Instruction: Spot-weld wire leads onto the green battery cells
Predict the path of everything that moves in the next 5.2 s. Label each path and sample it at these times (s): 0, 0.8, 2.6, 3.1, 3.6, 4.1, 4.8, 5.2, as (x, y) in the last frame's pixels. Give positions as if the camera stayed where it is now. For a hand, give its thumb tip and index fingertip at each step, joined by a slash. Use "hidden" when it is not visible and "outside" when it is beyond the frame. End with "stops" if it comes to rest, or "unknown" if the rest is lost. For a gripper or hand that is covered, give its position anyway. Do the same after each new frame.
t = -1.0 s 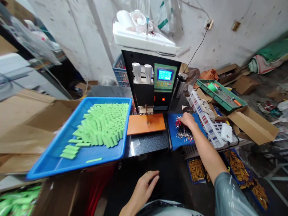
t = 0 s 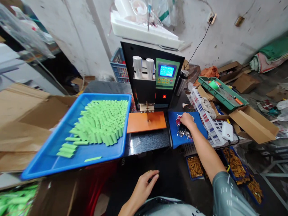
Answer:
red and black wire lead with white connector: hidden hidden hidden hidden hidden (194, 119) (163, 134) (158, 139)
left hand: (158, 176)/(160, 173) (163, 157)/(164, 154) (155, 167)/(154, 164) (154, 171)/(154, 169) (155, 169)/(156, 167) (156, 168)/(156, 167) (164, 140)/(164, 140) (153, 145)/(153, 148)
right hand: (182, 119)/(182, 119) (195, 112)/(196, 113) (206, 117)/(206, 117) (191, 122)/(190, 123) (186, 120)/(187, 123) (194, 114)/(195, 116) (164, 131)/(164, 134) (156, 141)/(157, 143)

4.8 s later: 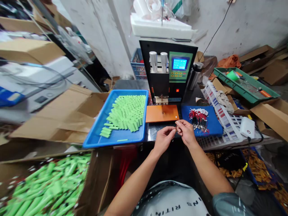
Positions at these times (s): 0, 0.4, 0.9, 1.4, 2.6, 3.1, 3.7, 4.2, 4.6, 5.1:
red and black wire lead with white connector: (176, 124) (171, 128) (170, 129) (174, 128) (169, 112) (168, 111) (166, 108) stops
left hand: (177, 130)/(176, 130) (167, 133)/(166, 136) (146, 130)/(146, 128) (138, 129)/(136, 124) (162, 113)/(162, 110) (166, 113)/(165, 110) stops
right hand: (177, 122)/(177, 124) (169, 129)/(170, 132) (166, 130)/(168, 132) (170, 129)/(171, 130) (169, 107)/(171, 110) (168, 108)/(170, 110) (165, 107)/(165, 108) stops

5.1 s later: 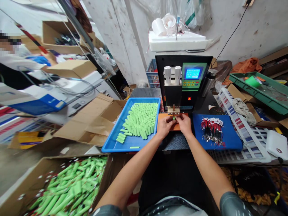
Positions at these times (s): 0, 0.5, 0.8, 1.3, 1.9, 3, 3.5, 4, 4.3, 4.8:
red and black wire lead with white connector: (177, 116) (178, 116) (188, 121) hidden hidden hidden hidden hidden hidden hidden
left hand: (176, 121)/(177, 118) (177, 121)/(177, 119) (177, 122)/(176, 120) (177, 121)/(176, 120) (174, 122)/(174, 120) (176, 122)/(172, 124) (176, 121)/(172, 125) (176, 121)/(172, 125) (176, 121)/(172, 125) (176, 122)/(174, 120)
right hand: (176, 116)/(176, 117) (176, 116)/(176, 118) (188, 117)/(188, 119) (200, 124)/(199, 126) (199, 125)/(199, 125) (198, 124)/(201, 125) (200, 123)/(203, 123) (202, 127)/(202, 127) (202, 129)/(203, 130) (203, 131)/(203, 131)

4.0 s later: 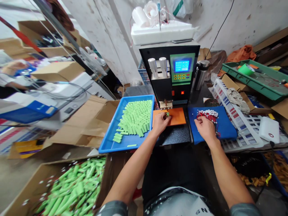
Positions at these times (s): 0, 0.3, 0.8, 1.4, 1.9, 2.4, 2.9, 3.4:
green battery cell: (167, 115) (168, 115) (168, 114) (168, 114) (157, 111) (165, 113) (168, 114) (168, 114)
left hand: (170, 116)/(167, 120) (170, 116)/(167, 120) (171, 117)/(169, 115) (164, 116)/(165, 112) (158, 111)/(158, 111) (167, 116)/(169, 115) stops
right hand: (196, 120)/(197, 120) (197, 122)/(198, 122) (197, 124)/(197, 124) (182, 147)/(180, 148) (182, 149)/(180, 151) stops

